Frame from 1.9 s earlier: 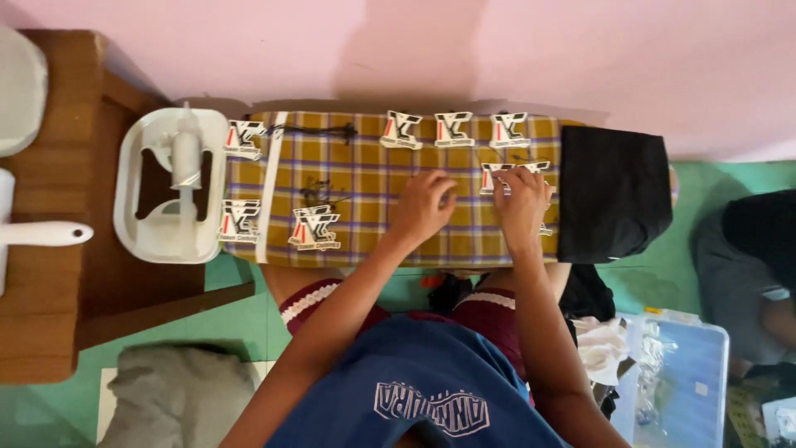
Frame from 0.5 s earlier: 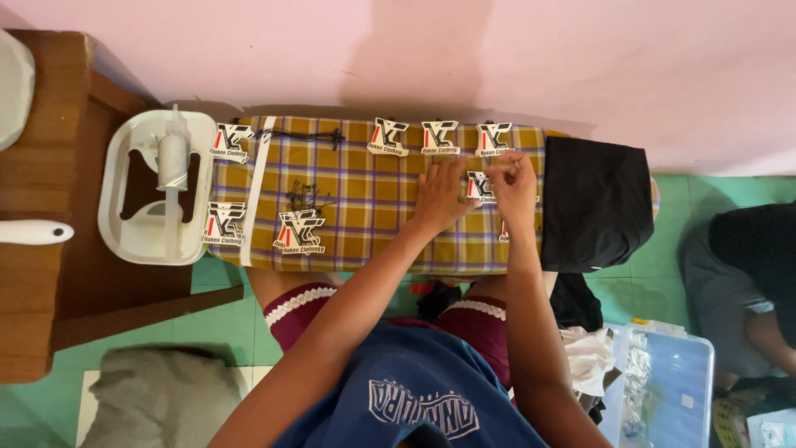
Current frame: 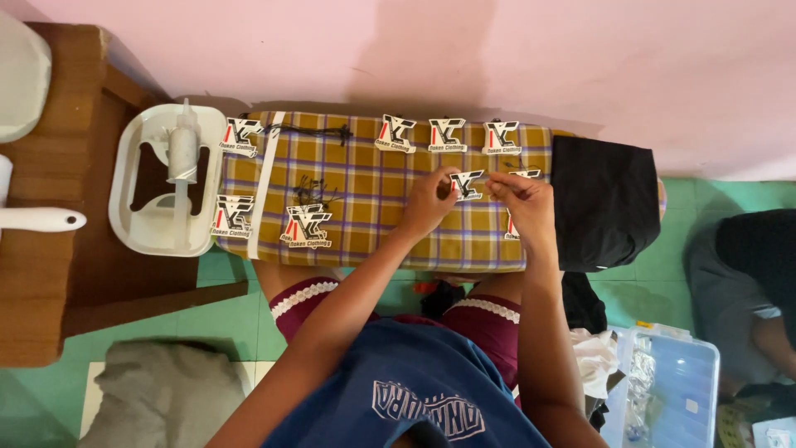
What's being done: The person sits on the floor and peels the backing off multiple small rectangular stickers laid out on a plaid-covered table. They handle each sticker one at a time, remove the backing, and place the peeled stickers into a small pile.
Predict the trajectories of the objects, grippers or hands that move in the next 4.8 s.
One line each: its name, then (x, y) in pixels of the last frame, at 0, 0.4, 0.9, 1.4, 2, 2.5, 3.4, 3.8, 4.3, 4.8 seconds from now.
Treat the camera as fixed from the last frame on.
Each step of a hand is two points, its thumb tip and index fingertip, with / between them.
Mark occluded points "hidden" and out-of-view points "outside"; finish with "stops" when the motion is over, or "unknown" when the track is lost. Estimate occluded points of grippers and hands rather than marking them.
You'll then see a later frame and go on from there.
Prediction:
white logo sticker tag: (466, 185) (408, 191) (404, 196) (405, 200) (395, 216) (379, 236) (292, 235) (298, 223) (303, 222) (305, 219)
left hand: (456, 195)/(459, 172) (406, 200)/(406, 181) (405, 199)/(407, 188) (412, 198)/(415, 184) (400, 217)/(404, 203) (372, 242)/(385, 232) (287, 226)/(290, 210) (285, 233)/(277, 230) (287, 229)/(281, 231) (334, 218)/(335, 212)
right hand: (488, 186)/(489, 173) (431, 192)/(427, 187) (414, 189)/(413, 184) (421, 186)/(421, 186) (404, 202)/(408, 201) (388, 236)/(391, 225) (333, 240)/(333, 241) (329, 208)/(328, 207) (299, 188)/(298, 182) (496, 171)/(492, 165)

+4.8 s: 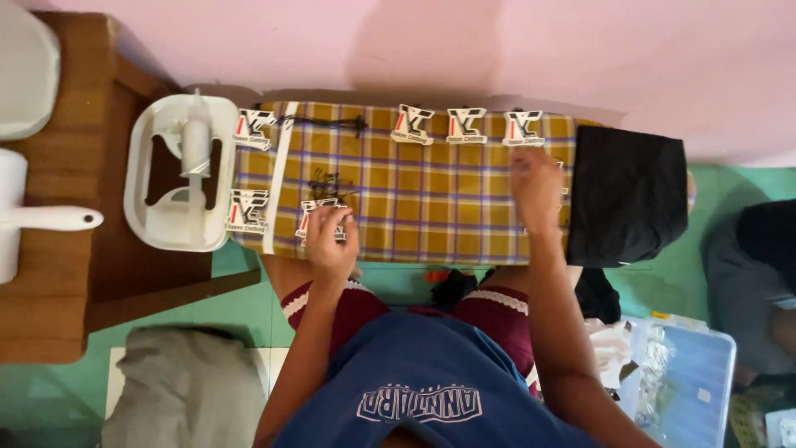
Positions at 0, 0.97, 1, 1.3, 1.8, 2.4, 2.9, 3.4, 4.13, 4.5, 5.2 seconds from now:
white logo sticker tag: (561, 179) (482, 185) (471, 185) (432, 186) (422, 187) (422, 203) (420, 211) (408, 207) (361, 211) (331, 221) (319, 220)
left hand: (350, 215)/(351, 210) (448, 212)/(450, 201) (445, 210)/(449, 196) (426, 200)/(431, 186) (418, 196)/(417, 182) (422, 203)/(420, 186) (424, 218)/(428, 187) (406, 207)/(417, 192) (354, 200)/(369, 190) (326, 220)/(325, 215) (305, 235)/(298, 238)
right hand: (516, 165)/(512, 159) (469, 183)/(472, 176) (456, 187)/(460, 181) (425, 198)/(424, 194) (432, 190)/(431, 189) (426, 190)/(431, 190) (422, 205)/(419, 197) (413, 212)/(416, 206) (406, 217)/(405, 217) (380, 198)/(381, 194) (317, 183)/(313, 177)

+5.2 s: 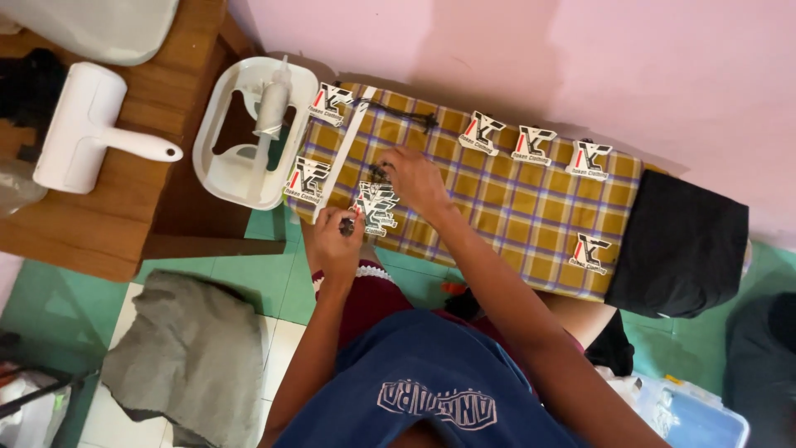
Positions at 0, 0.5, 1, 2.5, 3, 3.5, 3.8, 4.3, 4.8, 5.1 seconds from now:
white logo sticker tag: (590, 253) (590, 253) (595, 254) (490, 218) (482, 202) (485, 202) (485, 205) (496, 212) stops
left hand: (361, 216)/(354, 217) (440, 210)/(435, 210) (505, 234)/(506, 231) (502, 219)/(479, 234) (483, 200)/(492, 202) (488, 202)/(492, 189) (491, 209)/(496, 194) (499, 217)/(511, 207) (496, 211)/(505, 189) (500, 219)/(502, 188)
right hand: (383, 169)/(381, 163) (529, 209)/(528, 191) (601, 253)/(602, 237) (532, 206)/(537, 198) (549, 226)/(543, 218) (499, 210)/(500, 208) (494, 204)/(497, 203) (507, 208)/(507, 210) (505, 215)/(506, 210) (509, 206)/(509, 204)

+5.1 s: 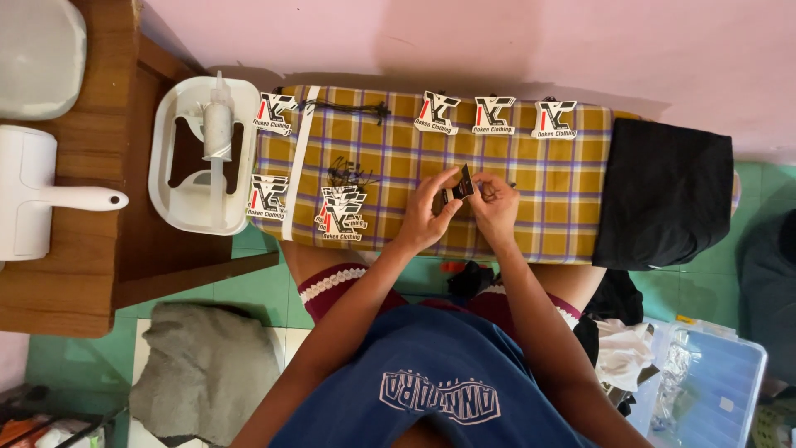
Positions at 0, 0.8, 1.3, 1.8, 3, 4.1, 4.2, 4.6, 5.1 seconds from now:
white logo sticker tag: (459, 187) (460, 188) (446, 181) (444, 181) (448, 197) (352, 227) (346, 226) (339, 212) hidden
left hand: (461, 199)/(459, 167) (463, 199)/(460, 167) (449, 182)/(449, 161) (441, 185)/(441, 165) (444, 187)/(456, 176) (337, 224)/(336, 232) (332, 227)/(330, 232) (329, 220)/(319, 222) (324, 225)/(302, 217)
right hand: (471, 183)/(471, 181) (476, 182)/(474, 181) (473, 178)/(470, 179) (458, 170)/(455, 175) (456, 194)/(449, 189) (367, 196)/(366, 186) (351, 193)/(347, 185) (338, 189)/(323, 170) (344, 229)/(324, 196)

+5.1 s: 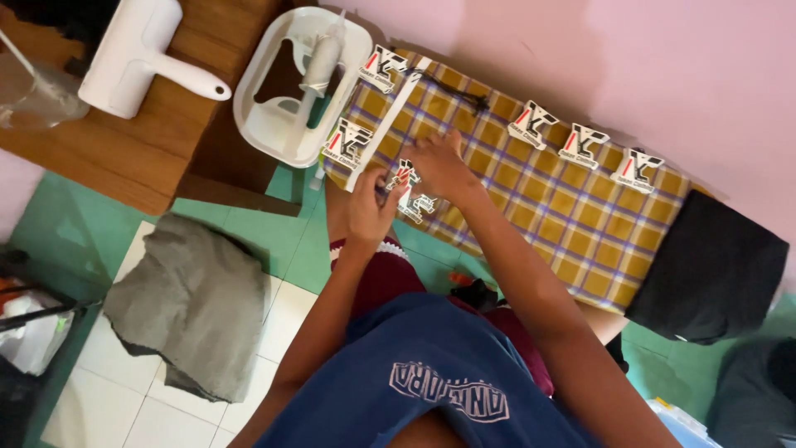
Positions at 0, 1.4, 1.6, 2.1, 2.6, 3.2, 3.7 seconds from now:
stack of logo sticker tags: (410, 190) (506, 229) (498, 229) (497, 224) (552, 220) (546, 223) (544, 220)
left hand: (404, 187)/(385, 172) (514, 264)/(534, 201) (519, 252)/(530, 213) (512, 232)/(516, 197) (566, 224)/(572, 194) (575, 236)/(566, 214) (560, 229)/(559, 201)
right hand: (411, 199)/(405, 161) (512, 217)/(495, 208) (509, 224)/(494, 206) (508, 261)/(509, 220) (524, 266)/(571, 233) (512, 237)/(525, 245) (522, 240)/(532, 258)

